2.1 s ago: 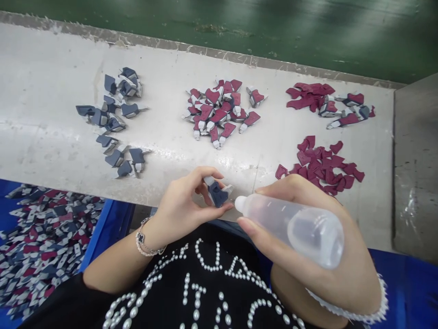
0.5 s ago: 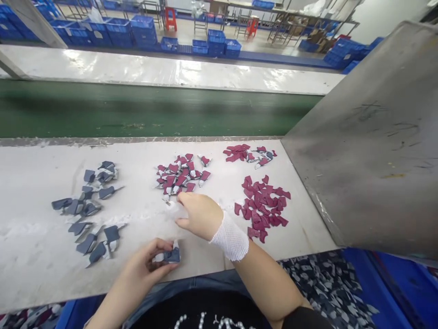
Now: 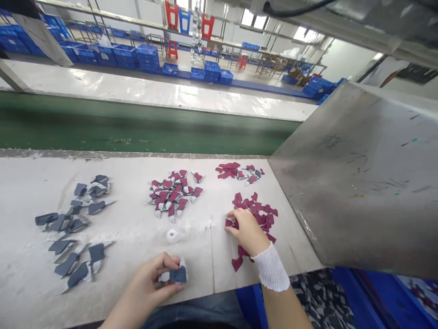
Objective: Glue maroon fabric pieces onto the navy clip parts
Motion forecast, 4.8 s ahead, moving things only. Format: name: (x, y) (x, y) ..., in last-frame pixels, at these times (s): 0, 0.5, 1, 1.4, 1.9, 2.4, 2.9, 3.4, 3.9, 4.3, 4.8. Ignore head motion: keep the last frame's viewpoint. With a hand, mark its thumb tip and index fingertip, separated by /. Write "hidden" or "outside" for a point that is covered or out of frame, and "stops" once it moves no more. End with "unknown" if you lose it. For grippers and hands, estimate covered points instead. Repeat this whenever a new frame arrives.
navy and white clip part: (176, 274) (179, 265) (180, 266) (181, 265) (180, 270) (183, 279) (183, 287) (184, 292) (184, 296) (183, 298) (184, 291)
maroon fabric piece: (233, 222) (211, 239) (188, 276) (185, 267) (184, 271) (184, 285) (186, 293) (188, 298) (187, 302) (186, 304) (186, 298)
left hand: (183, 280)/(174, 272) (186, 272)/(176, 265) (186, 268)/(176, 266) (183, 269)/(178, 266) (189, 278)/(181, 274) (191, 290)/(183, 284) (192, 307)/(182, 292) (194, 310)/(184, 295) (194, 316)/(184, 299) (191, 312)/(185, 301) (192, 306)/(188, 297)
right hand: (225, 222)/(226, 218) (210, 239)/(209, 242) (189, 277)/(192, 276) (188, 265)/(192, 262) (186, 269)/(194, 261) (185, 268)/(185, 277) (191, 278)/(179, 281) (194, 283)/(189, 295) (193, 288)/(189, 298) (193, 283)/(194, 299) (191, 280)/(191, 293)

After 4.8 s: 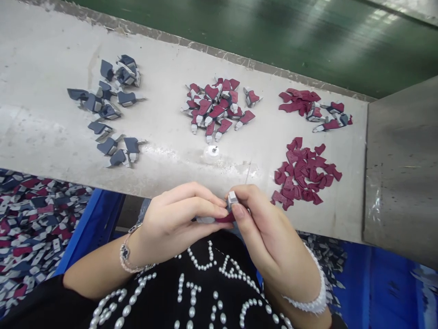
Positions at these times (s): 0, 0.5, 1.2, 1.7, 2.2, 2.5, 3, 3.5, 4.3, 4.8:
translucent glue bottle: (213, 152) (213, 152) (213, 152) (213, 152) (213, 152) (213, 152) (213, 152) (213, 152) (213, 152) (243, 166)
navy and white clip part: (223, 210) (220, 205) (217, 210) (223, 210) (219, 219) (220, 221) (221, 222) (222, 231) (200, 87) hidden
maroon fabric piece: (225, 218) (223, 212) hidden hidden (221, 226) (222, 229) (223, 229) hidden hidden hidden
left hand: (229, 225)/(231, 219) (225, 217)/(222, 202) (222, 216)/(211, 213) (224, 219)/(212, 217) (225, 231)/(224, 214) (227, 236)/(227, 218) (227, 235)/(228, 227) (225, 235)/(231, 225) (198, 71)/(196, 88) (137, 105)/(143, 100)
right hand: (234, 204)/(230, 214) (230, 213)/(219, 195) (229, 218)/(214, 205) (230, 221)/(215, 204) (235, 224)/(220, 210) (238, 226)/(223, 216) (238, 228)/(233, 237) (239, 236)/(227, 228) unknown

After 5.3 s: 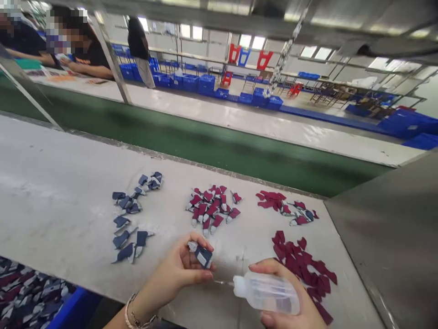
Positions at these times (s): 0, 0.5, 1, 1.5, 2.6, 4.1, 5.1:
translucent glue bottle: (267, 292) (262, 270) (252, 283) (246, 288) (243, 293) (247, 311) (254, 308)
navy and white clip part: (202, 255) (209, 258) (204, 262) (208, 269) (208, 271) (206, 272) (209, 280)
left hand: (213, 275)/(204, 246) (217, 274)/(216, 242) (219, 268)/(212, 245) (215, 287)/(213, 260) (216, 290)/(216, 264) (208, 288)/(211, 259) (212, 297)/(214, 265)
right hand: (267, 323)/(254, 273) (272, 286)/(247, 257) (229, 290)/(242, 274) (223, 288)/(234, 276) (218, 288)/(226, 278) (222, 307)/(229, 299) (229, 305)/(237, 294)

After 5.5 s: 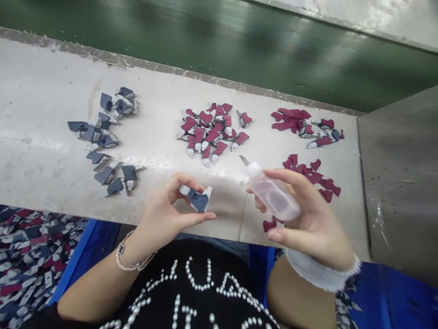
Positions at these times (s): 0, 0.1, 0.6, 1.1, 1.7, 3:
translucent glue bottle: (272, 194) (254, 184) (217, 173) stops
navy and white clip part: (197, 198) (192, 199) (193, 199) (207, 210) (219, 206) (214, 215)
maroon fabric piece: hidden hidden hidden (282, 183) (225, 211) (218, 223)
left hand: (213, 214)/(197, 192) (210, 213)/(192, 193) (202, 207)/(192, 195) (214, 218)/(205, 207) (221, 212)/(218, 207) (220, 230)/(216, 220)
right hand: (255, 217)/(259, 173) (245, 197)/(246, 160) (253, 182)/(251, 163) (285, 184)/(284, 182) (231, 210)/(233, 211) (225, 211)/(219, 218)

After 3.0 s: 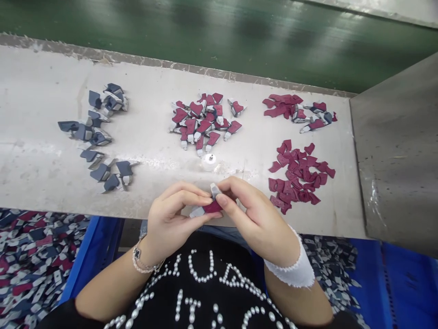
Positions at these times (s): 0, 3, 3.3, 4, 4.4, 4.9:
translucent glue bottle: (211, 163) (204, 163) (222, 163) (265, 177) (265, 195) (257, 202)
navy and white clip part: hidden hidden (72, 113) (167, 151) (213, 186) (206, 188)
right hand: (218, 196)/(213, 204) (199, 174)/(198, 158) (218, 166)/(218, 150) (268, 182)/(246, 174) (241, 207)/(251, 188) (225, 205)/(241, 195)

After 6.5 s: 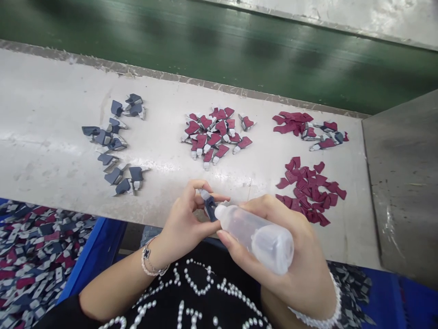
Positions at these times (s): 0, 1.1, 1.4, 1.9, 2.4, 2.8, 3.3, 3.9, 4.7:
translucent glue bottle: (256, 237) (260, 248) (258, 248) (270, 242) (270, 243) (270, 243) (268, 238) (253, 188) (232, 176)
navy and white clip part: (210, 206) (212, 207) (209, 206) (208, 204) (207, 204) (207, 205) (206, 204) (194, 208) (202, 203)
left hand: (224, 223)/(211, 195) (221, 223)/(211, 194) (216, 218)/(208, 194) (219, 215)/(205, 193) (221, 216)/(203, 190) (218, 214)/(203, 190) (217, 213)/(203, 191) (219, 224)/(194, 201) (211, 210)/(203, 199)
right hand: (221, 233)/(234, 224) (223, 243)/(237, 234) (222, 246)/(234, 233) (231, 239)/(243, 234) unknown

